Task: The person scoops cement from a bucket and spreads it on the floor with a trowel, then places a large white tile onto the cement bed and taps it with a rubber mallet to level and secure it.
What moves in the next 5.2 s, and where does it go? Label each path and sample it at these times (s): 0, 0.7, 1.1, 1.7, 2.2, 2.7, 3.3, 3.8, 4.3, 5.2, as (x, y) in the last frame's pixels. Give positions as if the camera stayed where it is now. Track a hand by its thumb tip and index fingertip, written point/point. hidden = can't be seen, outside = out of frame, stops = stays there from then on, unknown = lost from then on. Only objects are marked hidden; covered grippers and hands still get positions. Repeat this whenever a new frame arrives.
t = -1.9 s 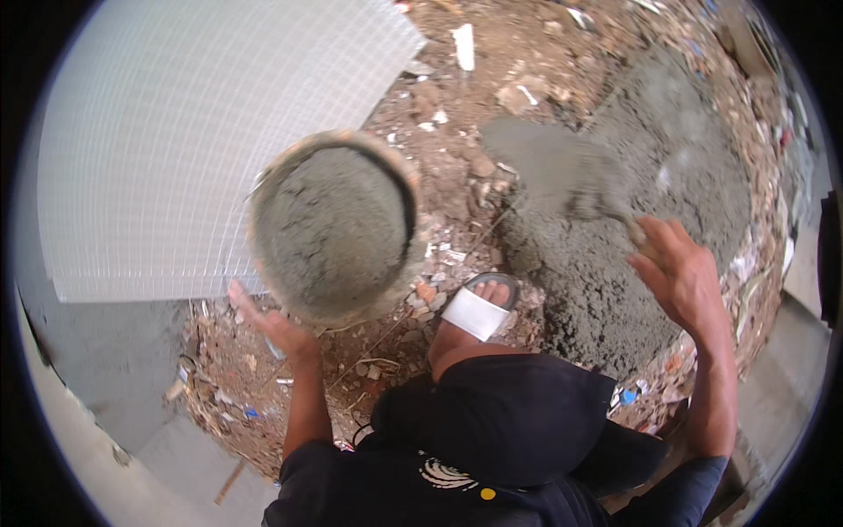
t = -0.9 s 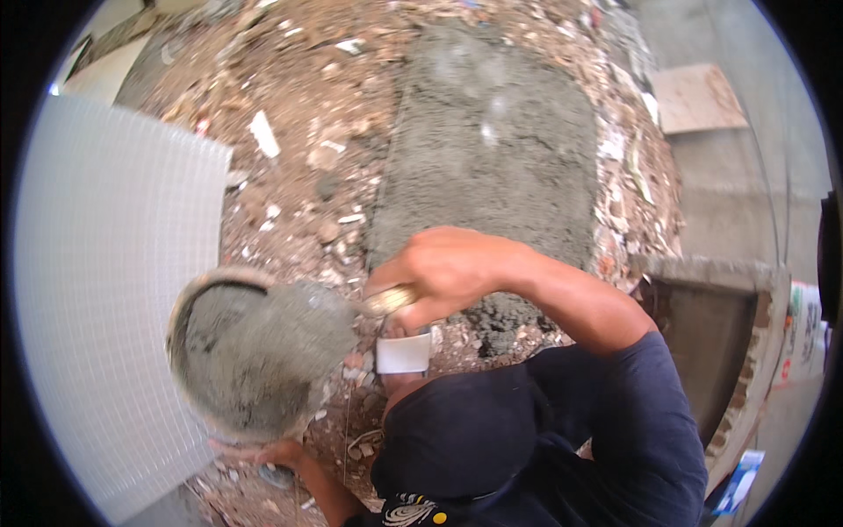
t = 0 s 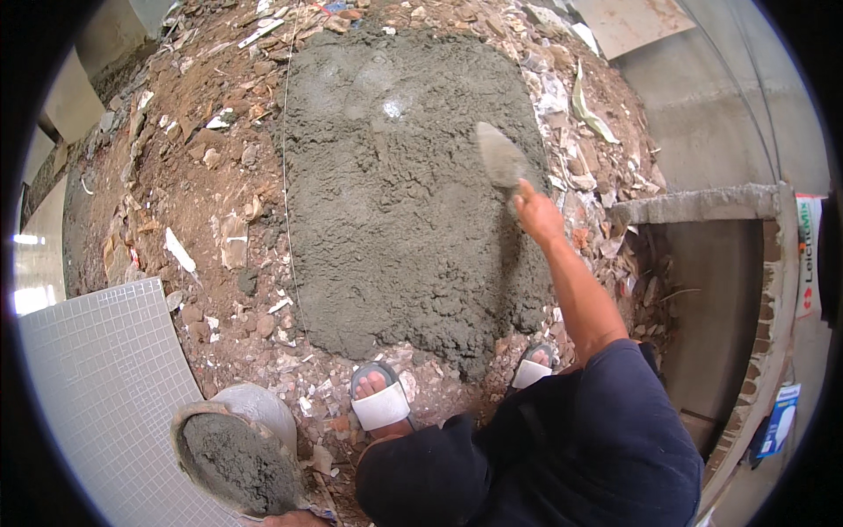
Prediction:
steel trowel with wooden handle: (504, 163) (405, 198) (237, 389) (269, 474) (376, 257) (557, 157) (533, 87) (549, 192) (535, 230) (279, 392)
left hand: (265, 514)/(243, 517) (263, 509)/(241, 510) (278, 521)/(253, 517) (287, 525)/(254, 520) (268, 516)/(235, 508) (318, 437)/(277, 409) (365, 390)/(351, 380) (362, 396)/(352, 389) (363, 390)/(353, 384) (274, 526)/(265, 509)
right hand: (517, 198)/(522, 181) (430, 228)/(436, 211) (296, 363)/(272, 348) (278, 447)/(270, 436) (460, 312)/(448, 281) (573, 196)/(582, 198) (558, 94)/(556, 107) (580, 185)/(577, 194) (570, 232)/(579, 236) (390, 368)/(351, 357)

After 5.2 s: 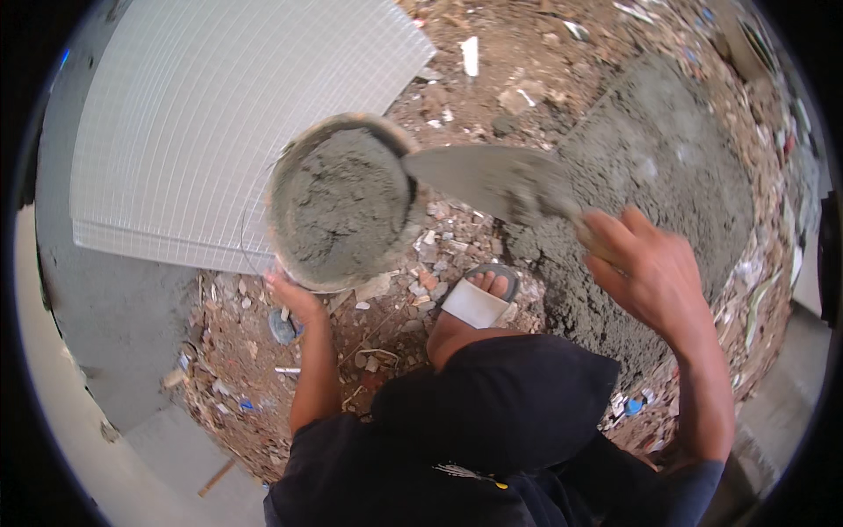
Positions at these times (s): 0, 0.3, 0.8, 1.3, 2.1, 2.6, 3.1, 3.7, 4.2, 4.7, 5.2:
steel trowel with wooden handle: (507, 187) (366, 192) (366, 213) (590, 182) (659, 126) (572, 239) (650, 142) (556, 233) (380, 119) (370, 212) (646, 261)
left hand: (265, 277)/(273, 263) (279, 279)/(286, 264) (271, 281)/(283, 263) (267, 280)/(280, 266) (266, 290)/(272, 277) (261, 290)/(271, 280) (264, 287)/(273, 276) (281, 274)/(278, 268) (273, 281)/(285, 258) (279, 288)/(288, 282) (309, 210)/(307, 201)
right hand: (605, 262)/(597, 225) (411, 182)/(414, 185) (426, 230)/(431, 214) (593, 205)/(583, 200) (675, 146)/(676, 166) (606, 267)/(618, 277) (670, 161)/(671, 186) (586, 263)/(598, 282) (456, 129)/(440, 108) (415, 217)/(430, 210) (643, 331)/(648, 320)

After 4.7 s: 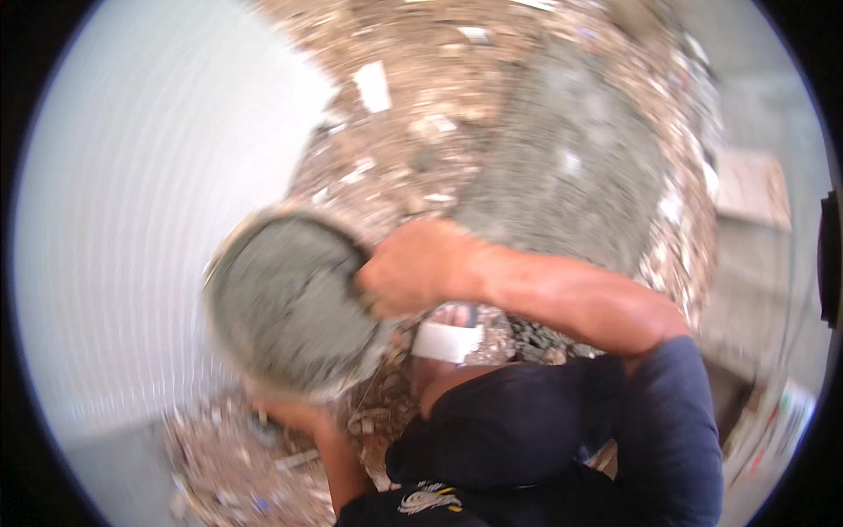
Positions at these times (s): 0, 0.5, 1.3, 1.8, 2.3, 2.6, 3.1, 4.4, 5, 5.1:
steel trowel with wooden handle: (336, 314) (623, 257) (630, 297) (630, 314) (622, 295) (560, 259) (514, 249) (586, 90) (595, 129) (594, 135)
left hand: (253, 402)/(253, 386) (253, 316)/(241, 302) (235, 285)/(220, 275) (219, 315)/(207, 309) (206, 366)/(204, 356) (218, 384)/(216, 375) (228, 386)/(226, 373) (373, 370)/(350, 363) (369, 367)/(356, 363) (367, 367)/(356, 364)
right hand: (388, 305)/(395, 288) (611, 318)/(609, 304) (623, 325)/(628, 332) (629, 335)/(620, 344) (625, 317)/(623, 326) (583, 281)/(584, 281) (533, 279)/(542, 272) (597, 115)/(604, 123) (602, 157)/(611, 167) (607, 167)/(612, 180)

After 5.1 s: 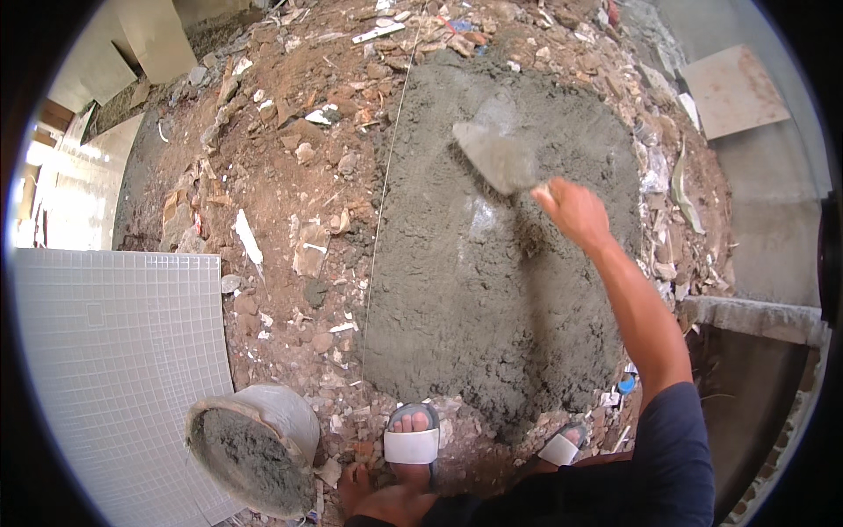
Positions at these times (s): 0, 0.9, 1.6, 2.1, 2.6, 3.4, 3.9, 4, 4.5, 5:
steel trowel with wooden handle: (501, 161) (625, 327) (655, 368) (647, 373) stops
large white tile with gridded back: (121, 372) (121, 372) (121, 372) (121, 372) (121, 372) (121, 372) (121, 372) (121, 372) (121, 372) (127, 398)
left hand: (363, 468)/(357, 465) (347, 446)/(346, 452) (354, 498)/(352, 499) unknown
right hand: (536, 192)/(554, 200) (634, 372)/(632, 378) (648, 386)/(650, 384) (722, 461)/(713, 467) outside/(691, 526) (742, 476)/(730, 472) outside outside (136, 111)/(209, 141) unknown

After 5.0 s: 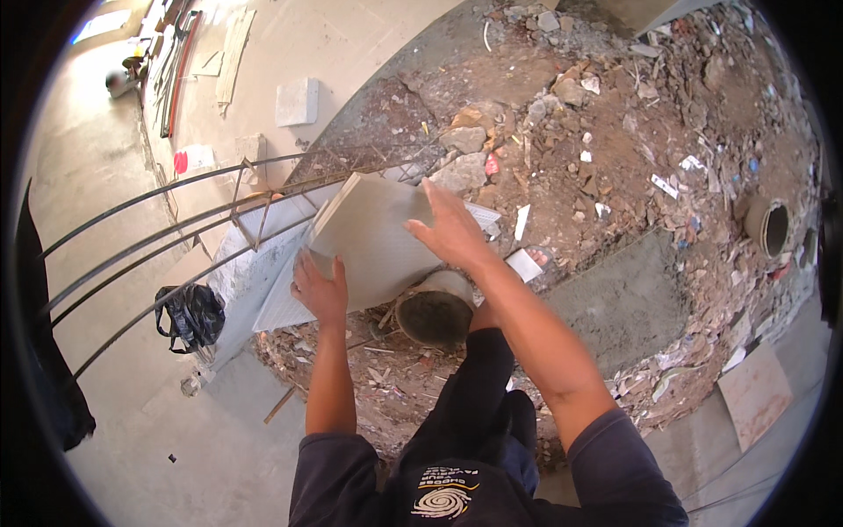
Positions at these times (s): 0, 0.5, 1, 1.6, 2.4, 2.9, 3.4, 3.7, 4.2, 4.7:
large white tile with gridded back: (375, 244) (387, 267) (400, 257) (729, 499) outside (652, 493) (660, 422) (621, 422) (595, 408) (551, 312)
left hand: (335, 259)/(301, 248) (318, 317)/(310, 306) (324, 348)/(314, 343) outside unknown
right hand: (412, 223)/(431, 181) (416, 233)/(429, 221) (510, 225)/(522, 214) unknown

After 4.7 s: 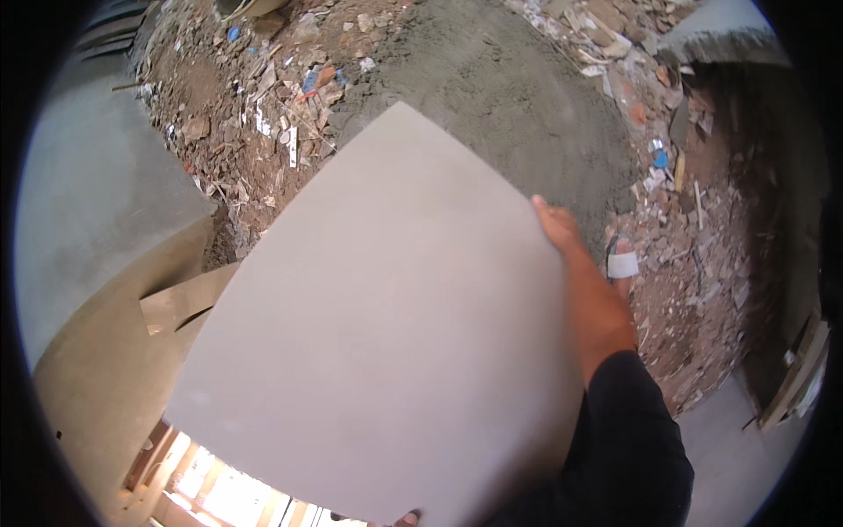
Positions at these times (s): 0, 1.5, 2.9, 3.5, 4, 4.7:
large white tile with gridded back: (395, 329) (490, 134) stops
left hand: (409, 512)/(408, 510) (411, 196)/(405, 212) (417, 204)/(395, 223) (424, 201)/(390, 208) (503, 178)/(467, 176) (509, 195)/(476, 189)
right hand: (538, 199)/(543, 213) (595, 63)/(611, 74) (574, 81)/(585, 79) (623, 108)/(631, 101) (658, 186)/(661, 179) (567, 151)/(562, 127)

